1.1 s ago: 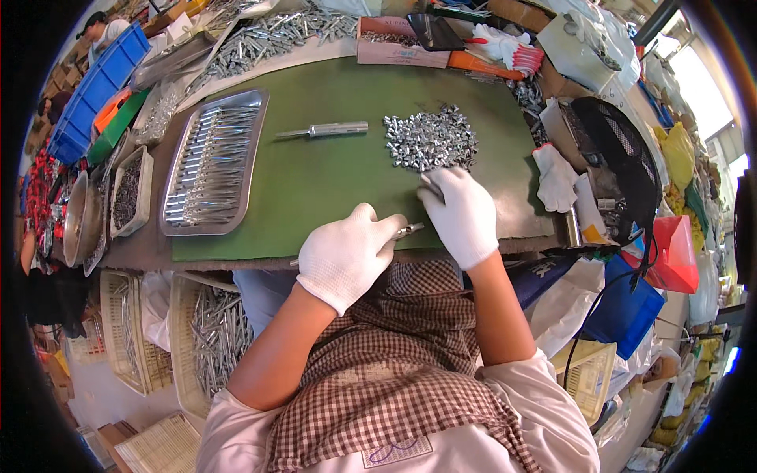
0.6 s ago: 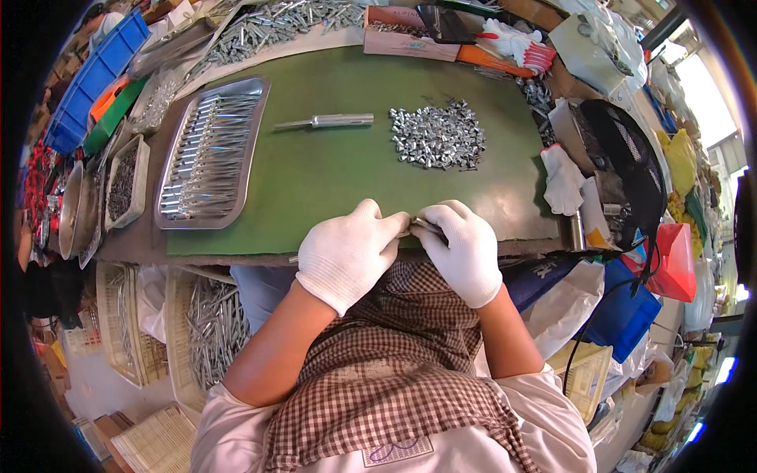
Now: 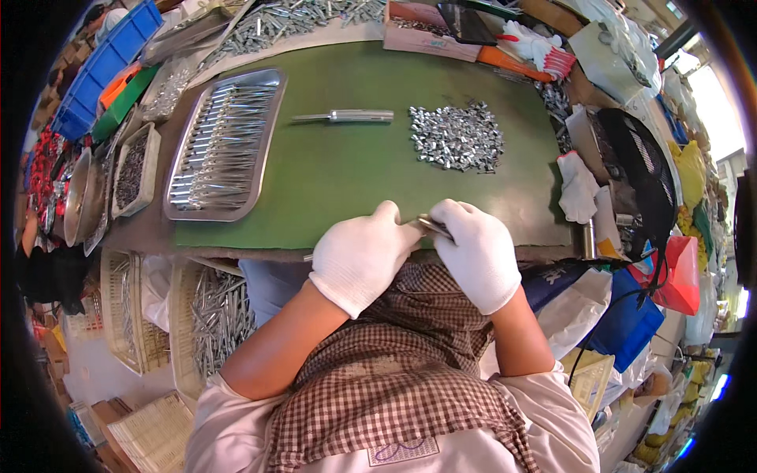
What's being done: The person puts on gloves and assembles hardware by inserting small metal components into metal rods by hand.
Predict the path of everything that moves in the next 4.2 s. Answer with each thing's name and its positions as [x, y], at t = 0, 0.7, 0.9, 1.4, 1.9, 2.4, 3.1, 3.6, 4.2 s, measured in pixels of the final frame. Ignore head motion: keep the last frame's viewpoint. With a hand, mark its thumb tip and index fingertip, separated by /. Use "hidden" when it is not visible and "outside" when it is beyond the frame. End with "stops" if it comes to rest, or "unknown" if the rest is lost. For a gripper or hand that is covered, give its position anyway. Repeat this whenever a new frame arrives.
metal rod with tapered tip: [413, 226] [422, 233] [418, 236] [265, 238] hidden hidden hidden hidden hidden
metal rod with tapered tip: [345, 116] [345, 116] [345, 116] [345, 116] [366, 118] [401, 183] [411, 224] [413, 228] [416, 229]
small metal hand tool: [435, 227] [481, 201] [469, 212] [500, 202] [456, 177] [455, 196] [457, 217] [455, 219] [470, 214]
left hand: [408, 244]/[410, 234] [410, 242]/[414, 225] [413, 242]/[405, 232] [270, 259]/[263, 233] [351, 141]/[354, 120] [391, 191]/[392, 173] [412, 242]/[413, 213] [409, 238]/[423, 213] [415, 246]/[429, 216]
right hand: [441, 234]/[438, 219] [500, 179]/[466, 219] [481, 181]/[452, 222] [525, 176]/[490, 207] [454, 184]/[438, 175] [449, 193]/[430, 179] [442, 219]/[434, 230] [444, 220]/[443, 228] [452, 222]/[455, 224]

